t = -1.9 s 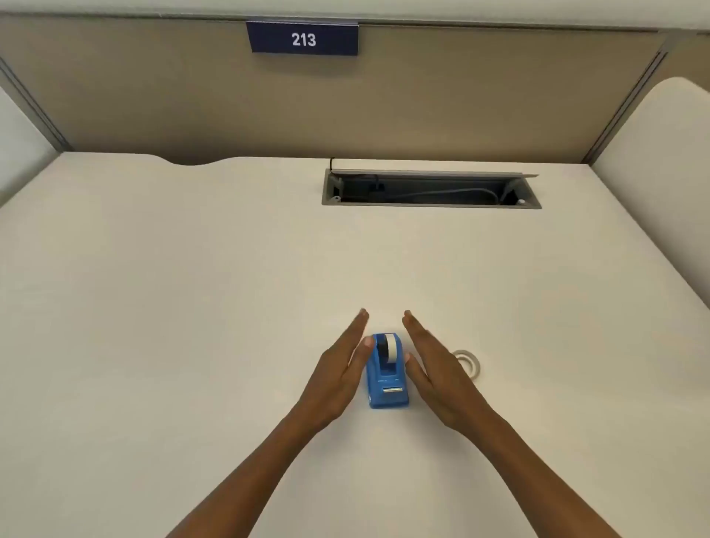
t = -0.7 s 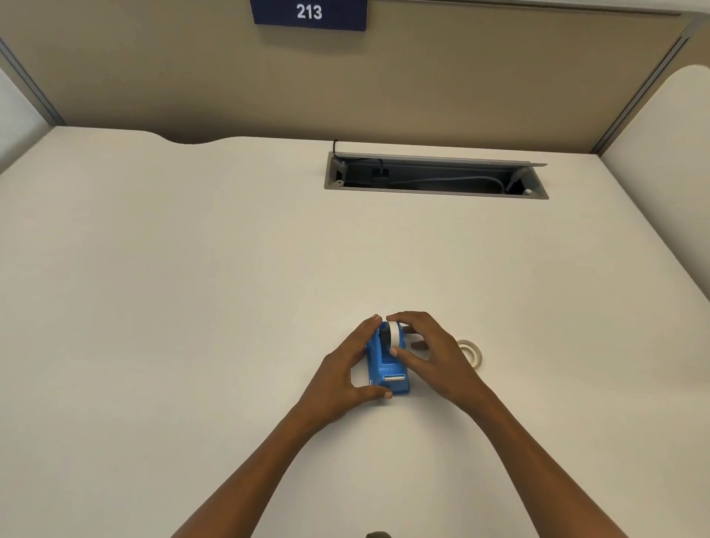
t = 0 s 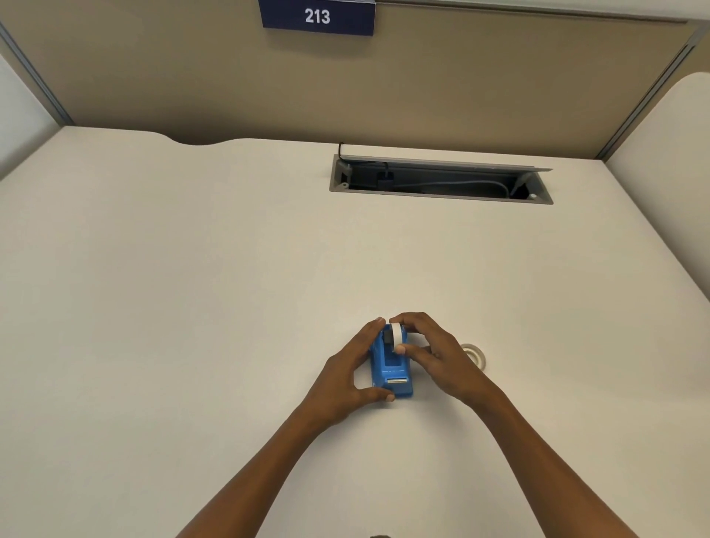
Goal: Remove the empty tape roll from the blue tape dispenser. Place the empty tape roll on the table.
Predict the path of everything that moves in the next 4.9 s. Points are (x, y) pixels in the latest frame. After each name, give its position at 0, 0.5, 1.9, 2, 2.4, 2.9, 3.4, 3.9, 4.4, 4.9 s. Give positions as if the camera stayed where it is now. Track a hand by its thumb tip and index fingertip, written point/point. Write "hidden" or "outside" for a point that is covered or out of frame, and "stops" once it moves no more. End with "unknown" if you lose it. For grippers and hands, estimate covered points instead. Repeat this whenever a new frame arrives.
empty white tape roll: (396, 336) (399, 338) (409, 320) (408, 321) (408, 324) (405, 323) (415, 288) (397, 280) stops
black dispenser spindle: (388, 336) (390, 338) (398, 321) (399, 320) (399, 323) (394, 324) (392, 330) (388, 328) (389, 327) (395, 334)
left hand: (396, 389)/(383, 319) (396, 392)/(382, 320) (390, 335)/(389, 299) (391, 330)/(397, 306) (398, 331)/(401, 312) (390, 324)/(397, 313) (390, 330)/(393, 319) (387, 328)/(391, 316) (388, 329)/(390, 316) (396, 335)/(394, 316)
right hand: (396, 342)/(391, 321) (392, 355)/(393, 312) (409, 322)/(403, 304) (410, 320)/(400, 303) (410, 318)/(397, 311) (403, 332)/(400, 303) (410, 303)/(417, 275) (387, 292)/(397, 270) (409, 293)/(411, 274) (455, 377)/(449, 349)

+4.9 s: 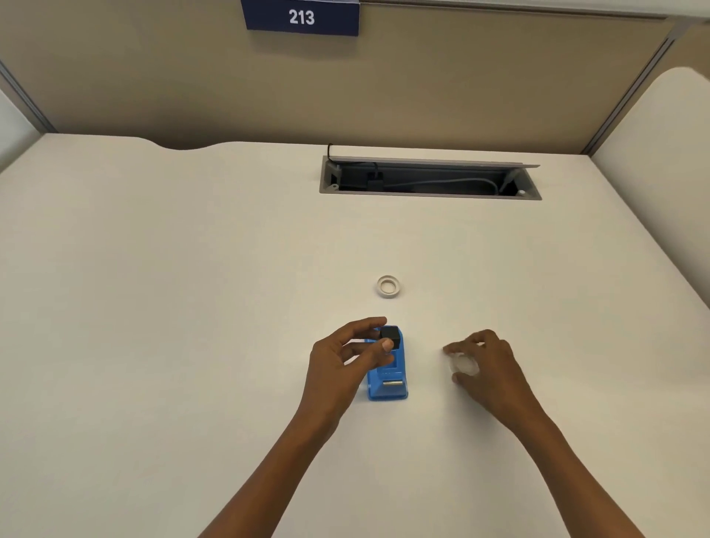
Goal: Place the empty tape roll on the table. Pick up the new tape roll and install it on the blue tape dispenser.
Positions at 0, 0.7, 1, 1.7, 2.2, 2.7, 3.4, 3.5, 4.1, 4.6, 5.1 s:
full new tape roll: (466, 363) (424, 341) (418, 340) (411, 342) (408, 346) (397, 335) stops
black dispenser spindle: (389, 336) (407, 335) (405, 335) (401, 337) (398, 346) (389, 336) (383, 342) stops
left hand: (390, 337)/(388, 318) (404, 342)/(402, 322) (403, 343)/(402, 320) (400, 346)/(403, 321) (391, 350)/(391, 325) (372, 345)/(374, 329) (372, 344)/(374, 323) (374, 345)/(375, 321) (392, 354)/(380, 311) (391, 346)/(381, 312) (389, 345)/(382, 315)
right hand: (451, 376)/(444, 348) (420, 361)/(418, 312) (417, 359)/(413, 313) (411, 362)/(408, 316) (404, 365)/(404, 325) (391, 350)/(395, 317) (386, 350)/(387, 320) (386, 349)/(386, 320) (390, 342)/(394, 317) (414, 342)/(391, 337) (400, 336)/(388, 323)

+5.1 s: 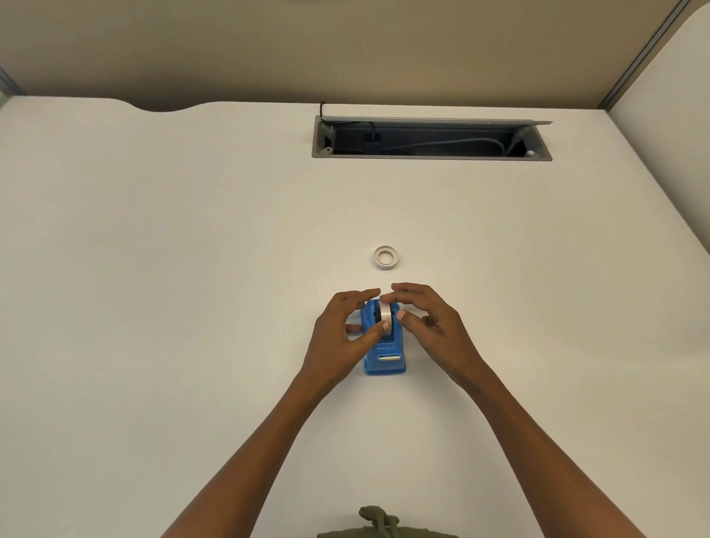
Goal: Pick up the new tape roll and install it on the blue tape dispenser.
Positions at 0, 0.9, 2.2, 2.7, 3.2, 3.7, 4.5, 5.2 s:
right hand: (398, 310)/(385, 297) (398, 310)/(388, 295) (415, 316)/(392, 312) (403, 315)/(388, 296) (411, 320)/(389, 309) (400, 313)/(385, 296) (392, 323)/(386, 298) (393, 312)/(388, 297)

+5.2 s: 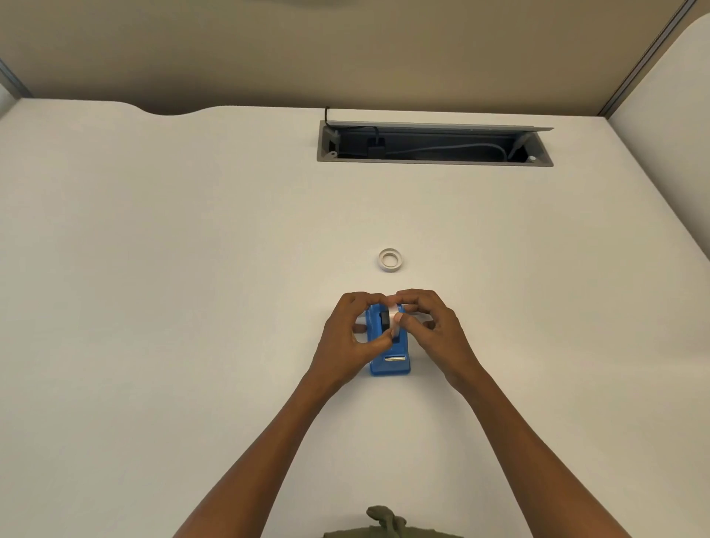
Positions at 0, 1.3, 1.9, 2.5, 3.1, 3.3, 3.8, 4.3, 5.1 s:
right hand: (398, 313)/(392, 298) (399, 312)/(392, 291) (391, 320)/(388, 299) (394, 306)/(390, 298) (388, 307)/(392, 304) (388, 301)/(392, 303) (394, 315)/(392, 300) (392, 301)/(392, 298) (390, 318)/(391, 301)

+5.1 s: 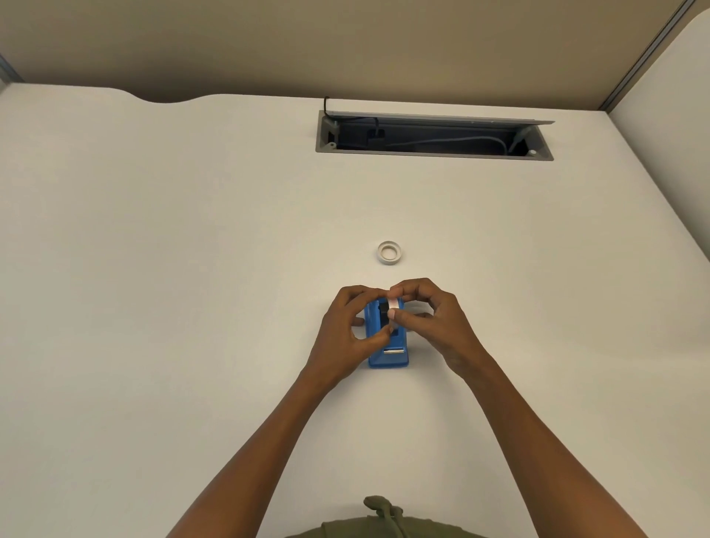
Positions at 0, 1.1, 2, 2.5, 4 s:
left hand: (392, 326)/(390, 289) (391, 329)/(389, 290) (394, 323)/(389, 291) (393, 325)/(387, 291) (394, 362)/(381, 291)
right hand: (389, 310)/(390, 294) (388, 302)/(391, 295) (391, 311)/(388, 299) (393, 304)/(393, 303) (397, 356)/(398, 352)

